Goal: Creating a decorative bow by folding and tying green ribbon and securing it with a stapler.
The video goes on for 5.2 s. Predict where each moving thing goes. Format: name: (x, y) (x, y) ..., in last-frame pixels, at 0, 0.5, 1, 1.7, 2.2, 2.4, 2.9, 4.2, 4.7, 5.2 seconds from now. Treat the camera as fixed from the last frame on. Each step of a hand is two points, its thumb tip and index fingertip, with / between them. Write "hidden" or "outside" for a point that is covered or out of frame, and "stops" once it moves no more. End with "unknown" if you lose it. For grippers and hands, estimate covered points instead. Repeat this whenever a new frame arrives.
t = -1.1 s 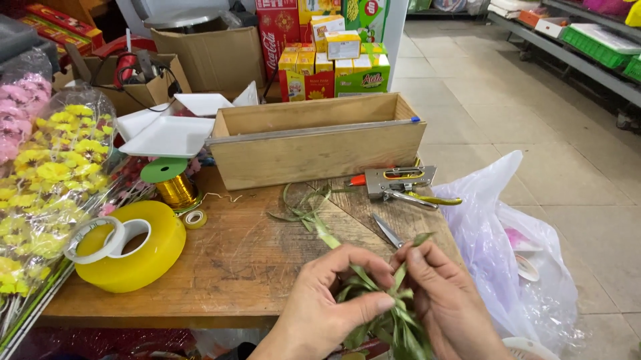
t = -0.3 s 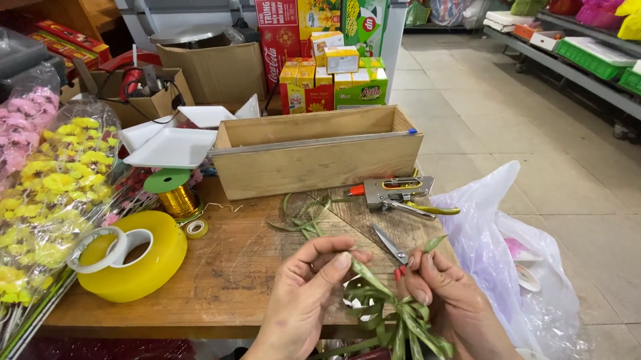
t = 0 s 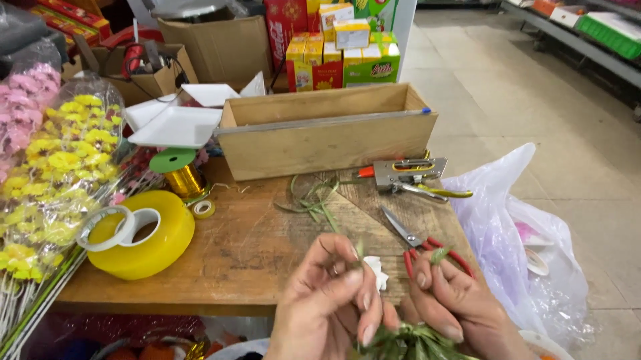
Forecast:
green ribbon bow: (411, 342) (397, 302) (350, 303) (374, 242) (389, 227) (381, 238) (363, 215) (365, 217) (375, 220) (381, 218)
left hand: (360, 274)/(354, 263) (354, 268)/(346, 264) (330, 242)/(327, 237) (365, 244)/(366, 257) (390, 224)/(383, 215) (377, 240)/(373, 213) (373, 214)/(368, 212) (362, 215)/(355, 211) (360, 219)/(359, 210) (351, 217)/(349, 198)
right hand: (433, 276)/(424, 284) (441, 268)/(428, 278) (365, 303)/(360, 267) (365, 264)/(357, 264) (404, 229)/(404, 233) (395, 242)/(402, 198) (373, 216)/(376, 214) (396, 214)/(392, 209) (384, 223)/(380, 211) (395, 219)/(399, 214)

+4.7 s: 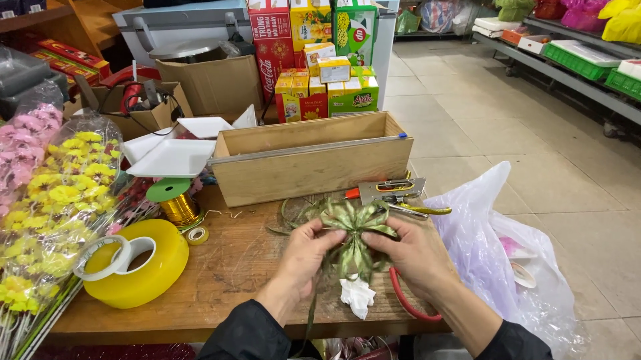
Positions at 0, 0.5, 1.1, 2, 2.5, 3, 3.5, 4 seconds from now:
green ribbon bow: (356, 235) (362, 234) (395, 218) (337, 243) (322, 241) (330, 249) (335, 236) (338, 234)
red-handled scissors: (400, 288) (400, 288) (400, 288) (411, 261) (377, 273) (369, 269) (391, 242) (411, 260)
left hand: (342, 235)/(342, 227) (334, 234)/(333, 217) (335, 265)/(337, 251) (322, 252)/(323, 224) (320, 239)/(311, 200) (329, 239)/(323, 205) (327, 243)/(315, 204) (345, 247)/(332, 201)
right hand: (363, 238)/(359, 227) (374, 234)/(378, 230) (404, 219)/(408, 212) (413, 263)/(411, 269) (393, 269)/(370, 286) (389, 270)/(358, 278) (380, 245)/(395, 259) (341, 285)/(331, 255)

